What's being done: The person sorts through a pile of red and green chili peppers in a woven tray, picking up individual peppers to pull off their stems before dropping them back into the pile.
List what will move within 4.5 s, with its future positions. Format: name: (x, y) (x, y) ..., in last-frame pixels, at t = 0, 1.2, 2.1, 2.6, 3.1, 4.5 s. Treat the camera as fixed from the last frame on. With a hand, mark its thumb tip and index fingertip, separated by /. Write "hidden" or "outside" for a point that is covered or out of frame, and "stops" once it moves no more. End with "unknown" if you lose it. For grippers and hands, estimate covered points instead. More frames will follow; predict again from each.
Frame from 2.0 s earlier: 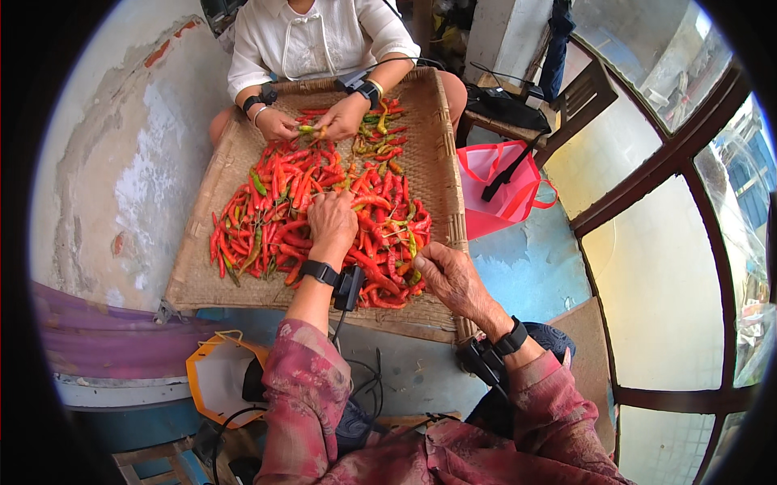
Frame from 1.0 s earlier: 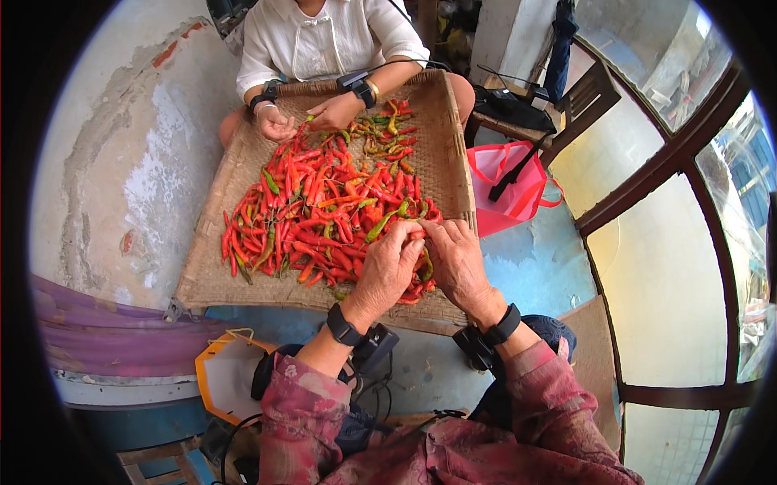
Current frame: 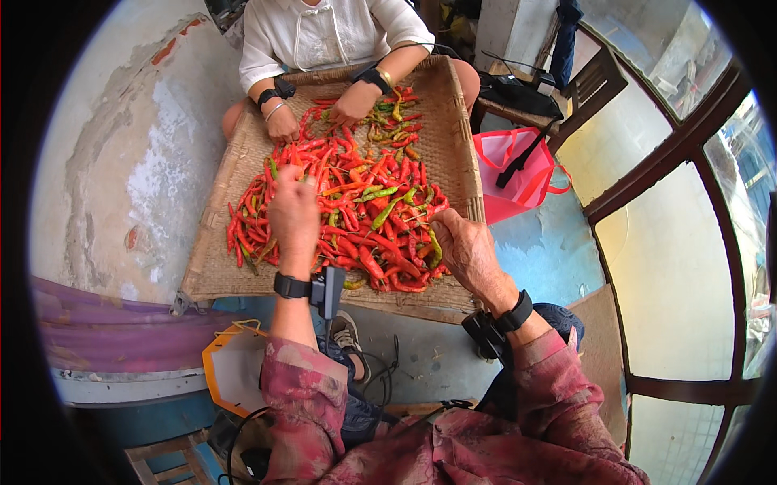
slender red chili pepper: hidden hidden hidden (397, 211) (390, 226) hidden
left hand: (311, 176)/(299, 173) (417, 234)/(416, 227) (399, 233)/(407, 222) (381, 197)/(381, 188) (370, 195)/(372, 199) (414, 243)/(413, 234)
right hand: (436, 226)/(440, 223) (419, 242)/(426, 239) (447, 218)/(451, 219) (417, 225)/(423, 205) (407, 252)/(416, 257) (417, 213)/(414, 233)

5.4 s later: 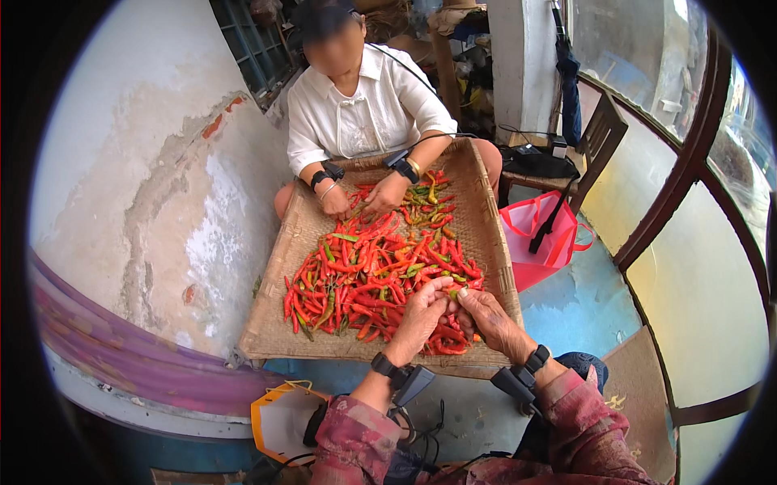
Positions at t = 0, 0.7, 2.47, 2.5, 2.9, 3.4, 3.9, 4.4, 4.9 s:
red chili pepper: hidden hidden (451, 297) (450, 295) (386, 258) hidden hidden hidden hidden
red chili pepper: hidden hidden hidden hidden hidden hidden (426, 283) (437, 284) (445, 287)
left hand: (448, 295)/(454, 286) (451, 294)/(461, 291) (452, 296)/(448, 293) (451, 296)/(448, 296) (360, 250)/(367, 255) (480, 286)/(477, 264) (432, 288)/(429, 279) (423, 271)/(428, 265) (443, 283)/(453, 280)
right hand: (461, 290)/(453, 311) (460, 291)/(446, 306) (450, 305)/(453, 305) (450, 307)/(454, 306) (474, 280)/(475, 287) (502, 261)/(493, 267) (493, 263)/(489, 272) (447, 294)/(449, 275) (446, 302)/(450, 291)

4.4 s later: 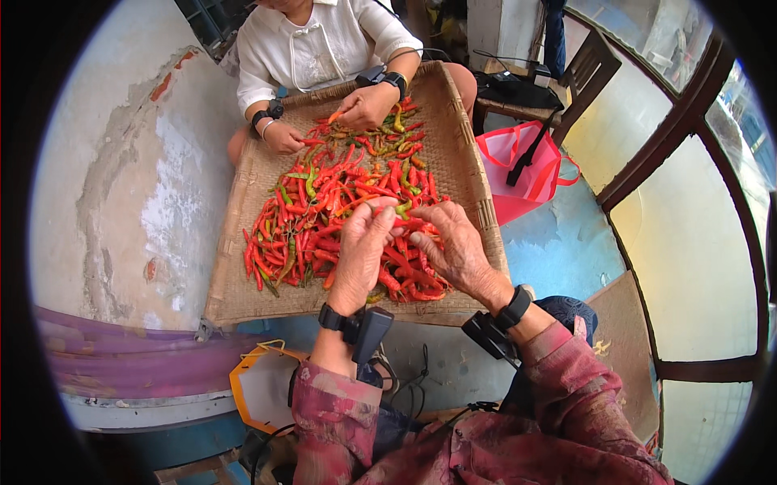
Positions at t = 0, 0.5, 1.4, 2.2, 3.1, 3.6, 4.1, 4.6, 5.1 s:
plump red chili pepper: hidden hidden (415, 214) (440, 219) (442, 248) (414, 241) hidden hidden hidden
left hand: (389, 210)/(395, 202) (414, 223)/(425, 219) (415, 218)/(406, 212) (431, 230)/(427, 229) (441, 233)/(448, 227) (398, 218)/(410, 229) (374, 208)/(375, 203) (402, 227)/(398, 223) (447, 283)/(449, 273)
right hand: (419, 234)/(420, 213) (418, 244)/(422, 231) (447, 227)/(451, 228) (452, 218)/(442, 215) (441, 235)/(435, 255) (425, 251)/(426, 271) (464, 211)/(459, 227) (449, 224)/(438, 244) (439, 220)/(433, 236)

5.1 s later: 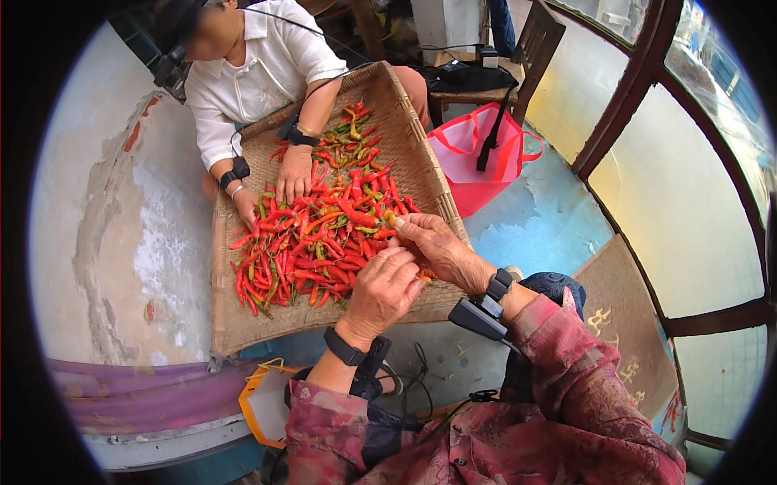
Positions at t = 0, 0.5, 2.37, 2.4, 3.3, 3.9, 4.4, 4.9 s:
yellow-orange chili pepper: (421, 278) (365, 239) hidden hidden hidden hidden hidden hidden
left hand: (417, 278)/(415, 268) (343, 230)/(352, 230) (311, 222)/(319, 230) (296, 220)/(305, 225) (379, 229)/(376, 210) (364, 228)/(365, 224) (315, 222)/(317, 217) (370, 218)/(375, 216)
right hand: (398, 218)/(396, 235) (382, 255)/(384, 275) (386, 262)/(398, 272) (387, 260)/(400, 270) (410, 217)/(414, 228) (373, 243)/(381, 244) (394, 259)/(406, 264) (411, 225)/(408, 249)

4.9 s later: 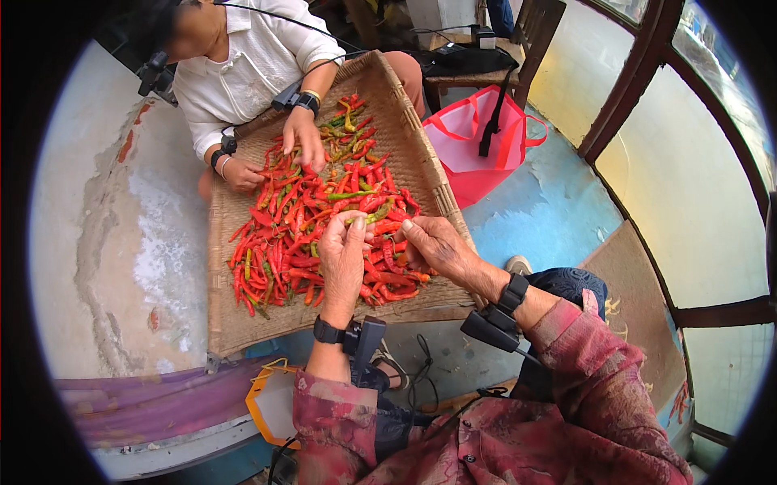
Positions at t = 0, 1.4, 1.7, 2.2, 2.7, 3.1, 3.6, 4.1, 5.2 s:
red chili pepper: hidden hidden hidden (386, 254) (380, 232) hidden hidden hidden hidden
left hand: (360, 217)/(365, 214) (259, 227)/(266, 222) (373, 233)/(367, 219) (381, 236)/(373, 231) (374, 234)/(388, 234) (262, 229)/(271, 226) (378, 250)/(377, 239) (337, 217)/(342, 215) (360, 216)/(355, 208)
right hand: (403, 223)/(402, 247) (379, 270)/(394, 282) (387, 292)/(400, 295) (393, 253)/(397, 247) (384, 248)/(389, 241) (398, 217)/(401, 214) (407, 212)/(409, 210) (400, 223)/(404, 217) (413, 214)/(418, 219)

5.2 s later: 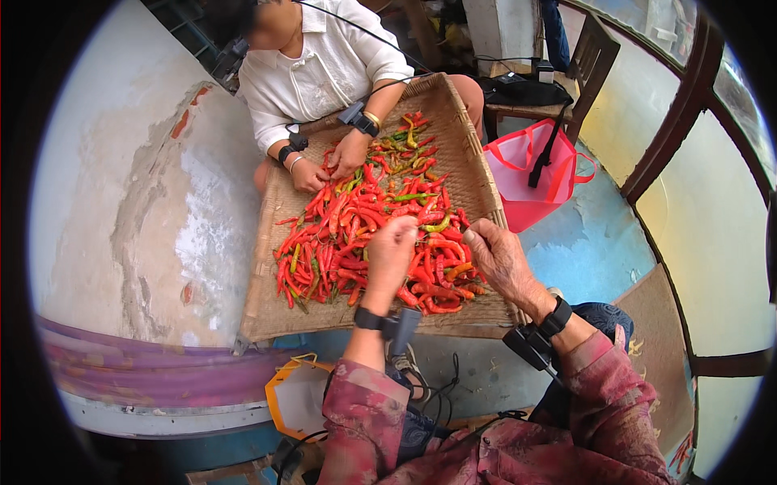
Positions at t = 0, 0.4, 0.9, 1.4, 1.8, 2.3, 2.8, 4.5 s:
large red chili pepper: hidden hidden hidden hidden (416, 252) (372, 233) hidden hidden
left hand: (416, 231)/(412, 222) (432, 246)/(427, 239) (412, 241)/(411, 235) (413, 267)/(404, 255) (408, 260)/(404, 249) (343, 234)/(342, 231) (367, 257)/(370, 244) (489, 442)/(504, 430)
right hand: (469, 235)/(471, 240) (464, 245)/(467, 240) (439, 252)/(440, 241) (460, 239)/(463, 239) (451, 253)/(453, 243) (434, 259)/(444, 261) (445, 263)/(450, 261) (425, 277)/(430, 262)

